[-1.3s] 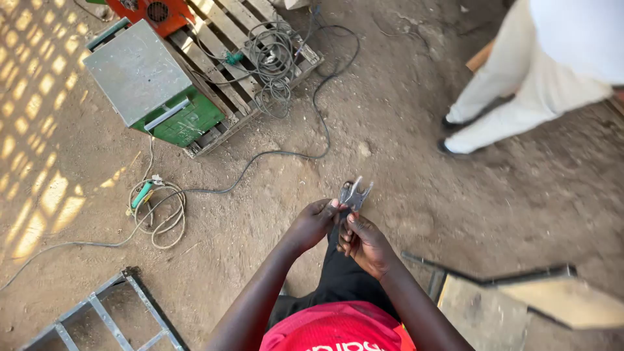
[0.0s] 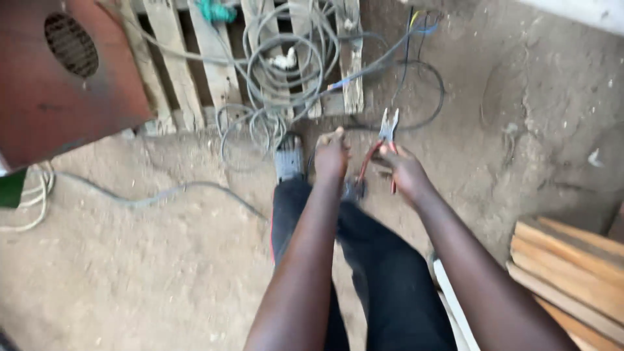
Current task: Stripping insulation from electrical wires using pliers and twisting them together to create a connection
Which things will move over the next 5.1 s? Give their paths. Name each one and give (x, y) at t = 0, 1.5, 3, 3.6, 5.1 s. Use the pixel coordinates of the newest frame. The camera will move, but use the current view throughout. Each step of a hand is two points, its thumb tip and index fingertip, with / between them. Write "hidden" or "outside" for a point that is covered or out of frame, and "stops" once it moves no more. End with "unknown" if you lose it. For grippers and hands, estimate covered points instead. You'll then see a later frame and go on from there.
red-handled pliers: (386, 143) (440, 24) (444, 19) (442, 27) (414, 36)
black electrical cable: (366, 128) (407, 125) (406, 94) (410, 91) (392, 66)
left hand: (342, 131)/(342, 139) (407, 7)/(418, 3) (412, 17)/(405, 19) (408, 19)/(402, 23) (410, 26)/(406, 30)
right hand: (378, 148)/(376, 146) (422, 40)/(427, 41) (426, 32)/(424, 33) (429, 41)/(428, 46) (411, 52)/(412, 53)

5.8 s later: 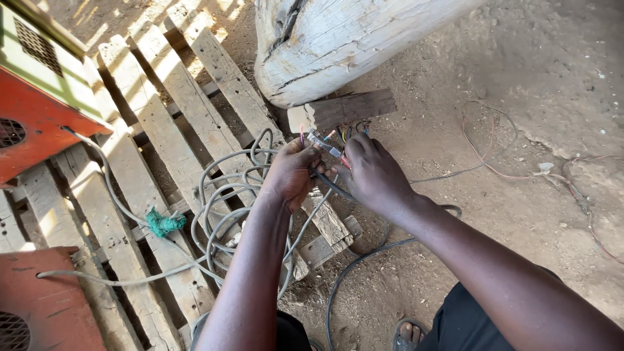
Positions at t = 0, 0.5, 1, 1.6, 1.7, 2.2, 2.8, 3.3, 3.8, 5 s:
red-handled pliers: (333, 151) (335, 148) (341, 139) (338, 147) (339, 146) (332, 155) (357, 153) (366, 147) (361, 142) (381, 133)
black electrical cable: (339, 191) (348, 195) (346, 178) (355, 197) (355, 198) (354, 212) (395, 241) (401, 239) (391, 223) (389, 240)
left hand: (322, 143)/(320, 149) (321, 139)/(317, 146) (323, 138)/(328, 143) (324, 140)/(325, 145) (325, 141)/(326, 146) (330, 160)/(336, 167) (362, 161)/(369, 167) (369, 159)/(375, 163) (331, 143)/(347, 151) (361, 149)/(357, 147)
right hand: (337, 168)/(348, 161) (341, 162)/(352, 154) (351, 151)/(356, 148) (350, 158)/(354, 152) (350, 157)/(353, 150) (344, 180)/(345, 166) (376, 175)/(377, 157) (377, 165)/(382, 147) (365, 150)/(364, 155) (365, 137)/(367, 151)

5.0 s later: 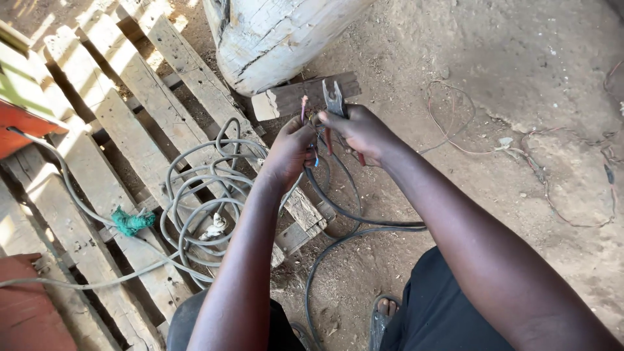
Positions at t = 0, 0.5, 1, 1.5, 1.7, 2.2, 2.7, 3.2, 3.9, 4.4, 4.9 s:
red-handled pliers: (336, 111) (346, 99) (331, 120) (312, 123) (311, 123) (311, 121) (315, 122) (308, 121) (321, 129) (331, 116) (326, 112)
black electrical cable: (351, 216) (355, 219) (352, 216) (338, 231) (336, 232) (330, 233) (331, 234) (340, 229) (353, 245) (357, 231) (360, 225)
left hand: (319, 128)/(315, 127) (331, 130)/(333, 139) (314, 122)/(318, 134) (317, 134)/(318, 145) (318, 133)/(315, 145) (315, 134)/(319, 144) (316, 137)/(319, 145) (311, 125)/(317, 141) (327, 138)/(331, 150) (329, 129)/(336, 133) (313, 122)/(324, 134)
right hand: (320, 116)/(324, 130) (326, 102)/(332, 109) (333, 133)/(331, 133) (326, 141)/(322, 128) (325, 137)/(323, 123) (319, 135)/(320, 125) (319, 136)/(322, 124) (323, 147)/(323, 127) (336, 152)/(336, 132) (341, 133)/(343, 115) (335, 143)/(337, 117)

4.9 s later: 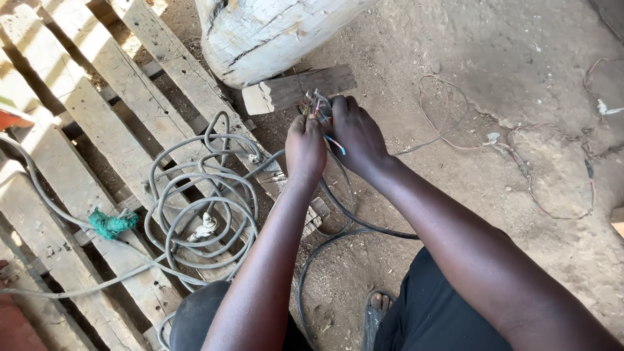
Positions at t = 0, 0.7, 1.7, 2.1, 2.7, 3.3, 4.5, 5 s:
red-handled pliers: (324, 105) (318, 115) (327, 131) (301, 135) (295, 141) hidden hidden (312, 172)
black electrical cable: (361, 222) (360, 225) (359, 228) (344, 225) (344, 223) (340, 232) (366, 169) (369, 220)
left hand: (311, 117)/(322, 128) (317, 121)/(326, 130) (322, 136)/(330, 141) (288, 137)/(299, 143) (287, 146)/(297, 152) (290, 152)/(299, 157) (321, 115)/(326, 115) (315, 109)/(325, 112)
right hand: (333, 138)/(336, 111) (332, 141)/(336, 121) (332, 144)/(331, 131) (305, 154)/(305, 137) (301, 159)/(297, 143) (305, 158)/(302, 148) (325, 106)/(324, 105) (317, 100)/(319, 96)

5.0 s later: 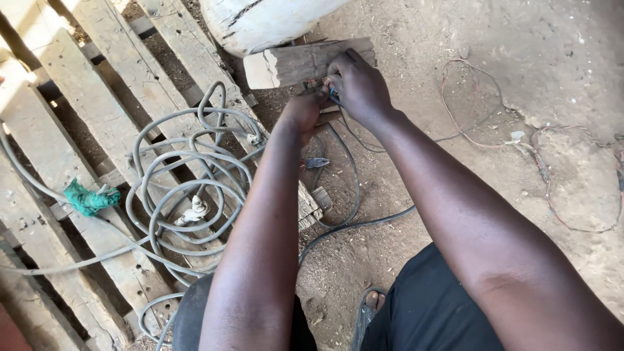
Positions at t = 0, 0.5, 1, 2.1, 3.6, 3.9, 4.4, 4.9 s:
black electrical cable: (375, 220) (365, 176) (361, 160) (364, 167) (362, 161) (362, 163) (368, 155) (369, 161)
left hand: (326, 89)/(337, 94) (320, 83)/(322, 88) (320, 85)/(321, 84) (328, 88)/(329, 89) stops
right hand: (329, 78)/(332, 74) (333, 83)/(333, 79) (333, 87)/(336, 86) (331, 79)/(333, 81) (333, 88)/(329, 95) (332, 92)/(326, 94) (334, 93)/(328, 90) (334, 88)/(327, 82)

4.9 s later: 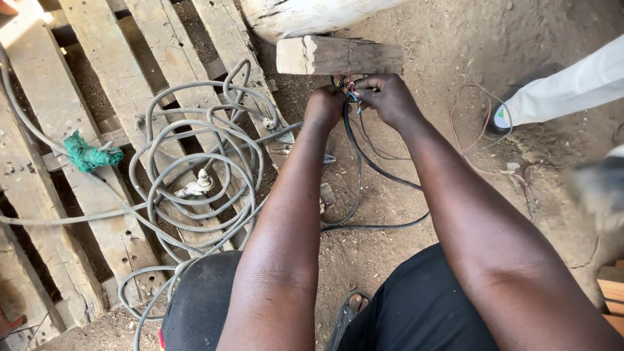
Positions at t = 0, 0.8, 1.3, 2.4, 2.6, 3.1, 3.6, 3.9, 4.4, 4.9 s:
black electrical cable: (376, 169) (380, 157) (379, 150) (395, 142) (393, 143) (387, 135) (367, 129) (428, 169) (422, 173) (418, 180)
left hand: (349, 91)/(348, 95) (349, 93)/(350, 96) (348, 92)/(339, 95) (356, 94)/(350, 93) (367, 95)/(362, 97) (361, 86)/(360, 90) (363, 85)/(358, 91) (360, 84)/(354, 89) (357, 83)/(347, 82) (367, 88)/(359, 90)
right hand: (357, 91)/(351, 85) (358, 90)/(354, 84) (360, 83)/(356, 80) (376, 98)/(374, 92) (373, 95)/(373, 90) (372, 97)/(370, 93) (359, 99)/(357, 90) (363, 98)/(364, 93) (357, 97)/(356, 89) (361, 91)/(357, 86)

